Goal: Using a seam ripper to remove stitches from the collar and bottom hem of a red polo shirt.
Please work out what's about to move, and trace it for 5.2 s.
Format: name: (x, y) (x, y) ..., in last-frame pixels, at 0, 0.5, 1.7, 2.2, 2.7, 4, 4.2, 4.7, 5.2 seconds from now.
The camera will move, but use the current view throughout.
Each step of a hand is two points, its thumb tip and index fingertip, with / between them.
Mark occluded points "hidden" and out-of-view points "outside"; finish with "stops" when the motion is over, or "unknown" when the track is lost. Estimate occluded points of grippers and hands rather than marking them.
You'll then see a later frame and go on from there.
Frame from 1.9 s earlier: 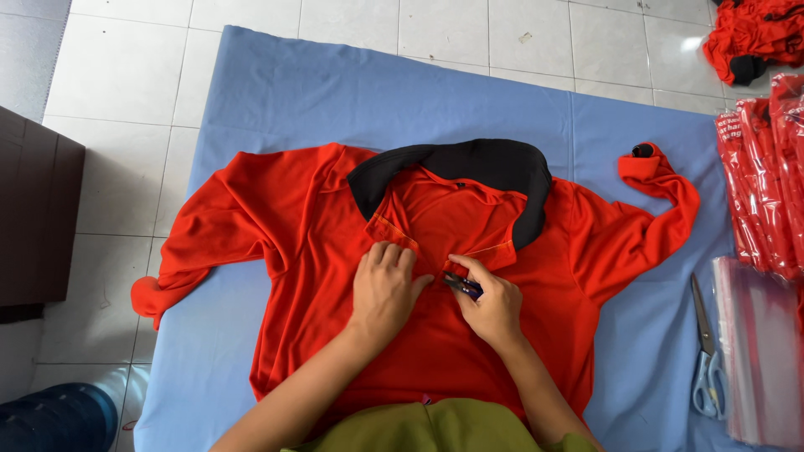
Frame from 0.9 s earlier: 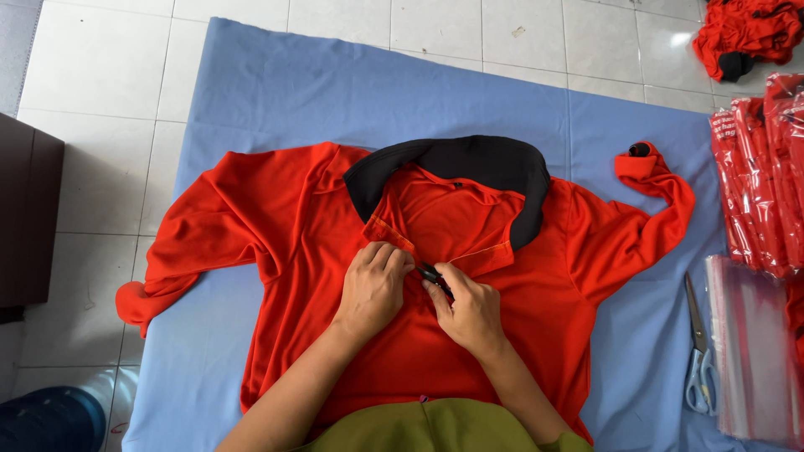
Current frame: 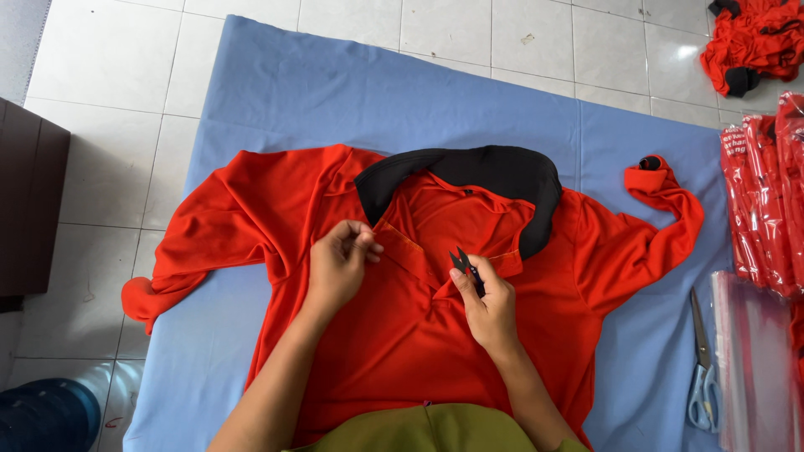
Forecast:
red polo shirt with black collar: (425, 299) (426, 299) (420, 294) (435, 287) (490, 301) (497, 317) (494, 316) (501, 313) (502, 307)
small black thread snips: (467, 269) (401, 248) (531, 220) (677, 191) (502, 326) (480, 393) (479, 400) (504, 432) (511, 401)
right hand: (455, 280)/(456, 273) (397, 264)/(407, 252) (512, 236)/(521, 230) (629, 190)/(649, 193) (510, 319)/(511, 312) (443, 417)/(444, 388) (450, 401)/(454, 393) (448, 441)/(458, 439) (469, 399)/(459, 412)

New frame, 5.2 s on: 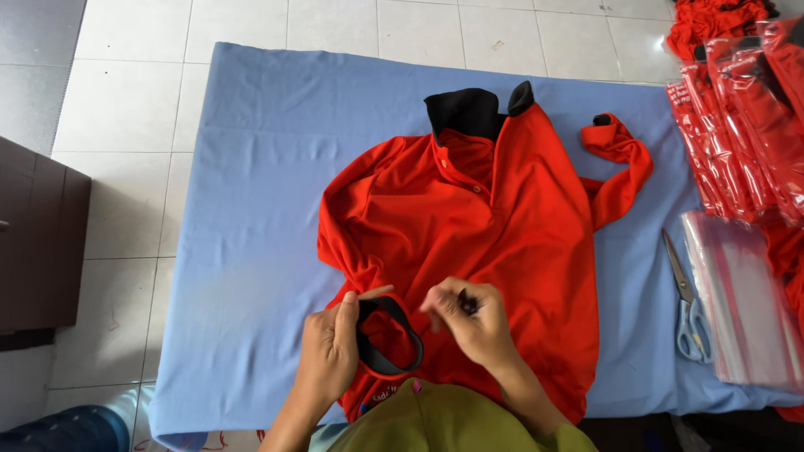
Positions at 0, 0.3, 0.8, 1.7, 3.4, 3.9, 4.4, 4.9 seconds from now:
red polo shirt with black collar: (471, 251) (455, 252) (459, 251) (450, 251) (459, 264) (482, 259) (454, 178) (445, 184)
small black thread snips: (467, 303) (490, 264) (648, 130) (476, 314) (652, 218) (704, 207) (631, 158) (639, 276)
left hand: (352, 302)/(387, 318) (221, 296)/(228, 281) (190, 271)/(188, 254) (444, 316)/(444, 310) (89, 342)/(84, 337) (335, 250)/(323, 282) (286, 196)/(267, 179) (286, 278)/(291, 258)
right hand: (430, 303)/(426, 322) (460, 263)/(457, 266) (619, 135)/(621, 142) (474, 324)/(454, 304) (627, 215)/(634, 215) (659, 208)/(677, 206) (592, 164)/(611, 166) (604, 272)/(616, 281)

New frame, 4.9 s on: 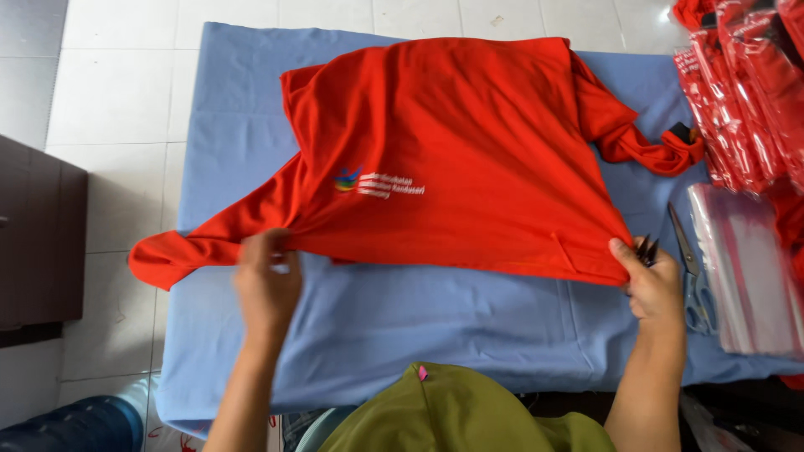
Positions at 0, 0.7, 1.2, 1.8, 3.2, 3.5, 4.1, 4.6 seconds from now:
red polo shirt with black collar: (446, 163) (434, 163) (434, 163) (428, 169) (459, 161) (456, 163) stops
small black thread snips: (647, 251) (585, 359) (603, 324) (589, 280) (504, 214) (578, 223) (480, 247) (391, 272)
left hand: (287, 264)/(291, 243) (165, 337)/(155, 341) (196, 312)/(169, 307) (268, 262)/(265, 261) (371, 266)/(369, 257) (354, 268)/(360, 274) (350, 269)/(334, 255) (351, 251)/(352, 252)
right hand: (611, 248)/(623, 257) (549, 376)/(572, 366) (561, 335)/(565, 329) (572, 291)/(570, 285) (468, 216)/(472, 209) (529, 225)/(529, 217) (452, 242)/(456, 239) (374, 277)/(372, 267)

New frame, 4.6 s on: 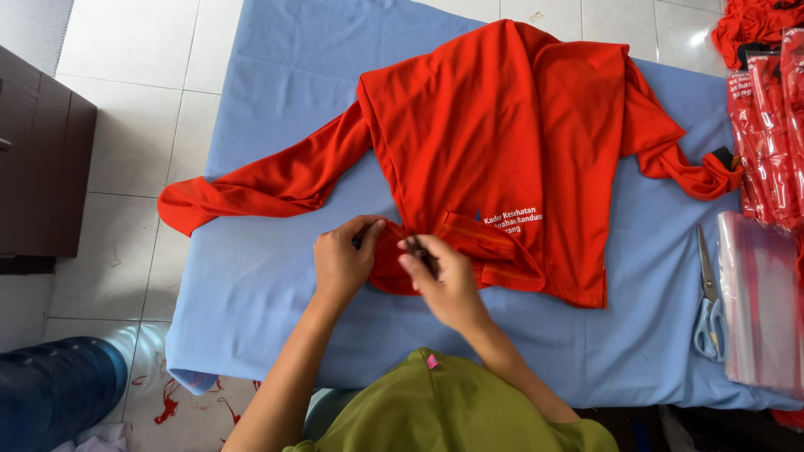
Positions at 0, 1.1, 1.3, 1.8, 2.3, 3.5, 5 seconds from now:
small black thread snips: (423, 256) (388, 243) (392, 241) (397, 248) (548, 230) (467, 221) (432, 232)
left hand: (383, 229)/(383, 230) (371, 235)/(372, 240) (378, 241)/(377, 245) (364, 239)/(365, 244) (100, 265)/(36, 275) (435, 220)/(437, 217) (426, 227)/(422, 231)
right hand: (406, 258)/(404, 249) (386, 254)/(394, 254) (388, 250)/(396, 250) (391, 256)/(397, 260) (537, 227)/(517, 239) (458, 231)/(456, 211) (431, 243)/(434, 241)

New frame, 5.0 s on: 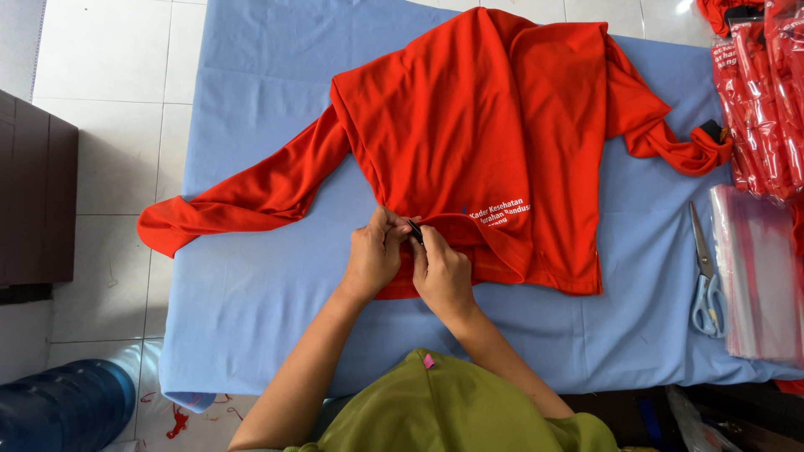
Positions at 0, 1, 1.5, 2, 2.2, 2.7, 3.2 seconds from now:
red polo shirt with black collar: (475, 148) (478, 151) (477, 151) (476, 151) (477, 152) (483, 153) (495, 146)
small black thread snips: (416, 234) (438, 257) (411, 267) (399, 264) (399, 263) (482, 298) (615, 294)
left hand: (410, 229)/(406, 233) (383, 268)/(379, 265) (373, 263)/(374, 267) (378, 269)/(379, 273) (380, 270)/(379, 275) (203, 262)/(228, 257) (494, 258)/(529, 242)
right hand: (416, 245)/(419, 242) (416, 255)/(418, 255) (398, 277)/(402, 272) (399, 274)/(403, 273) (397, 274)/(403, 273) (457, 298)/(488, 316) (599, 296)/(607, 293)

